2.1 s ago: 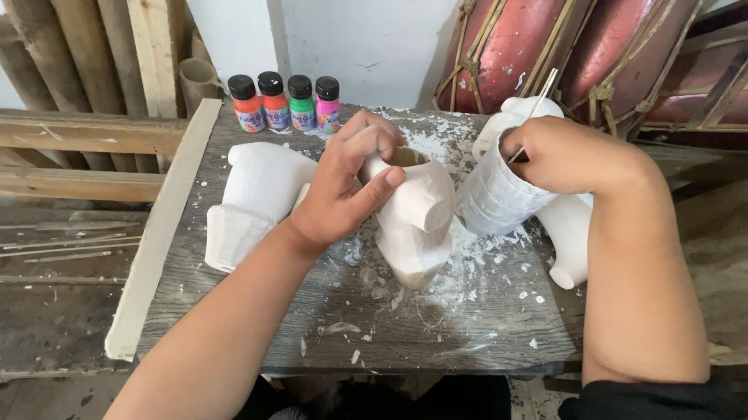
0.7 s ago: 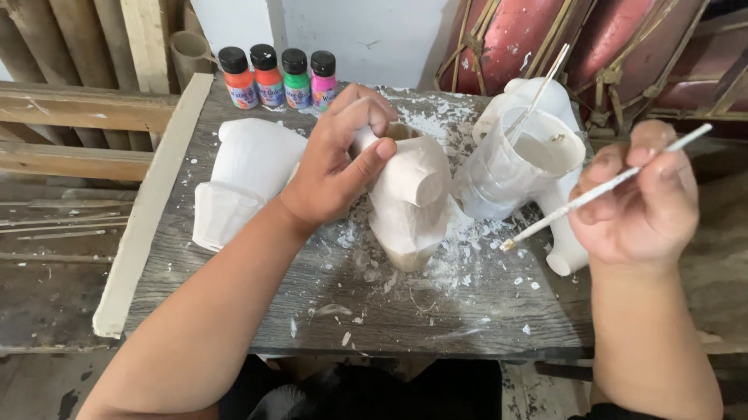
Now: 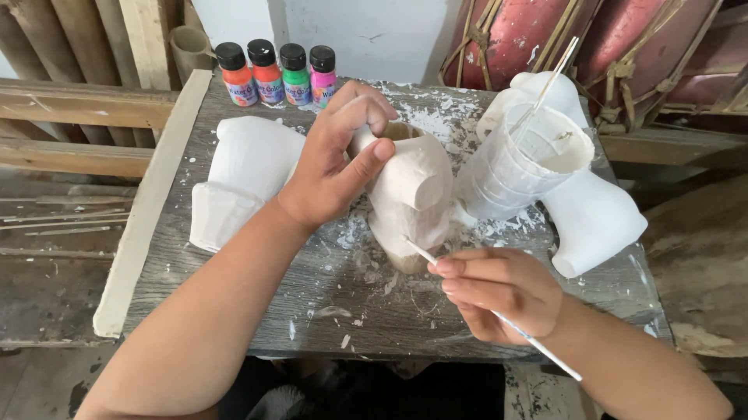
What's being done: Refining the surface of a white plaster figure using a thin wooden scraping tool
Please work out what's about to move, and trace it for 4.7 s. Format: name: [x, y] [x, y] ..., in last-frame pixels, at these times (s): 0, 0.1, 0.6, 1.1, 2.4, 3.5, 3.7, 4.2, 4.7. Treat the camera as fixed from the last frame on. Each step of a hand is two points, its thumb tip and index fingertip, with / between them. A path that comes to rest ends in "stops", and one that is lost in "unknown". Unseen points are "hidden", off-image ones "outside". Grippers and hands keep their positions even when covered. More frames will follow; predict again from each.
thin white brush-like scraping tool: [492, 308] [485, 308] [476, 304] [515, 303] [501, 304] [514, 293] [511, 309] [507, 307] [500, 299]
right hand: [459, 303]/[453, 284] [450, 300]/[445, 281] [445, 290]/[436, 275] [486, 281]/[485, 265] [466, 273]/[458, 258] [478, 257]/[476, 247] [463, 300]/[467, 278] [461, 292]/[464, 273] [465, 273]/[456, 257]

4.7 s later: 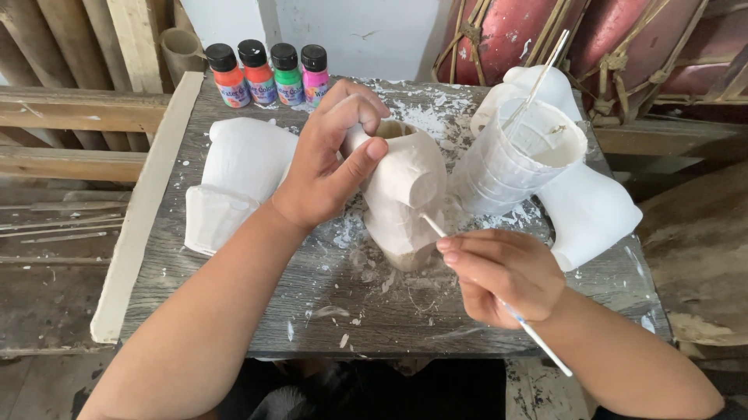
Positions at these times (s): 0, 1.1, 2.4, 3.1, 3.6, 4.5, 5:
thin white brush-like scraping tool: [497, 294] [494, 298] [489, 304] [510, 292] [477, 284] [499, 298] [484, 303]
right hand: [461, 269]/[451, 253] [456, 274]/[454, 261] [457, 284]/[441, 285] [477, 283]/[470, 263] [431, 277]/[455, 275] [441, 260]/[452, 265] [431, 269]/[432, 282]

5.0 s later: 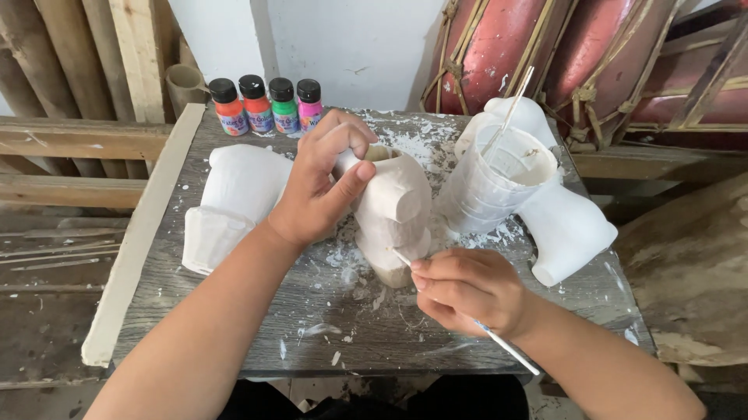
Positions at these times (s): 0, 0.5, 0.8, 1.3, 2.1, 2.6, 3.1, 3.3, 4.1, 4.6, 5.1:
thin white brush-like scraping tool: [466, 312] [471, 264] [497, 270] [481, 290] [494, 292] [483, 290] [476, 295] [502, 288] stops
right hand: [416, 280]/[417, 292] [415, 262]/[427, 263] [436, 250]/[453, 262] [424, 263]/[436, 275] [432, 262]/[447, 278] [426, 263]/[436, 276] [426, 270]/[431, 281] [447, 253]/[461, 264] [443, 262]/[459, 270] [447, 258]/[469, 272] [442, 261]/[470, 271]

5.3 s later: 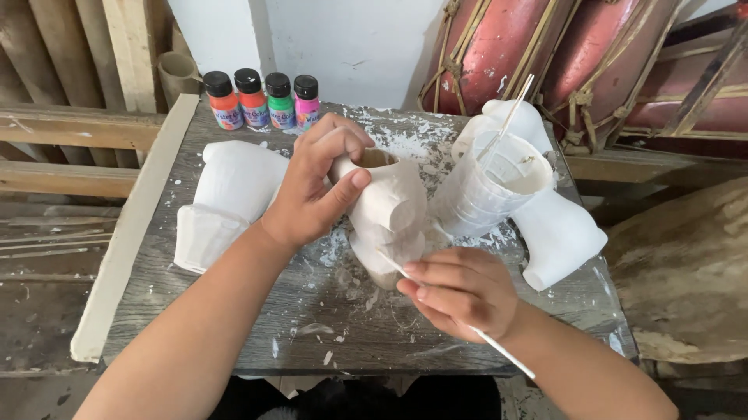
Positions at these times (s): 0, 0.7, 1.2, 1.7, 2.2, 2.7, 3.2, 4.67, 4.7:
thin white brush-like scraping tool: [457, 314] [489, 310] [481, 302] [472, 309] [495, 290] [549, 118] hidden [517, 141] [534, 133]
left hand: [367, 171]/[354, 169] [367, 166]/[354, 164] [367, 166]/[355, 166] [367, 166]/[353, 164] [366, 168]/[353, 166] [362, 163]/[353, 164] [362, 165]/[352, 164] [346, 178]/[355, 173] [344, 179]/[355, 173]
right hand: [404, 281]/[422, 299] [432, 281]/[459, 297] [430, 268]/[445, 283] [423, 273]/[434, 289] [441, 255]/[455, 270] [526, 133]/[518, 151] [516, 174]/[497, 190] [515, 157]/[502, 162] [521, 151]/[510, 154]

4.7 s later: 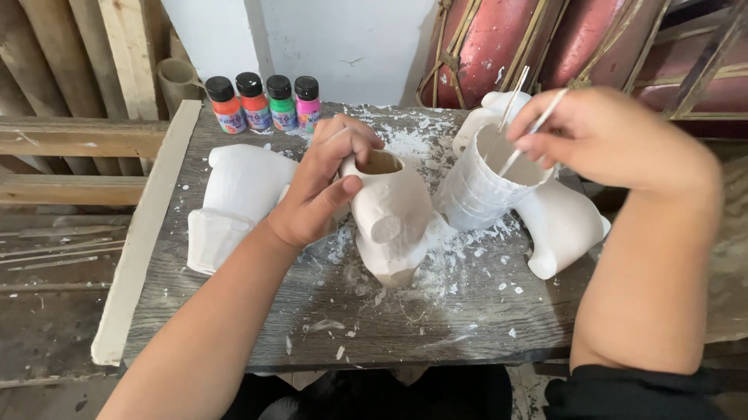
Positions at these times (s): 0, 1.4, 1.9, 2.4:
thin white brush-like scraping tool: [536, 126] [492, 278] [476, 280] [460, 300]
left hand: [354, 179]/[363, 173] [352, 177]/[387, 149] [354, 179]/[391, 155] [354, 180]/[391, 156]
right hand: [524, 144]/[513, 148] [454, 272]/[461, 272] [434, 275]/[442, 275] [424, 291]/[430, 290]

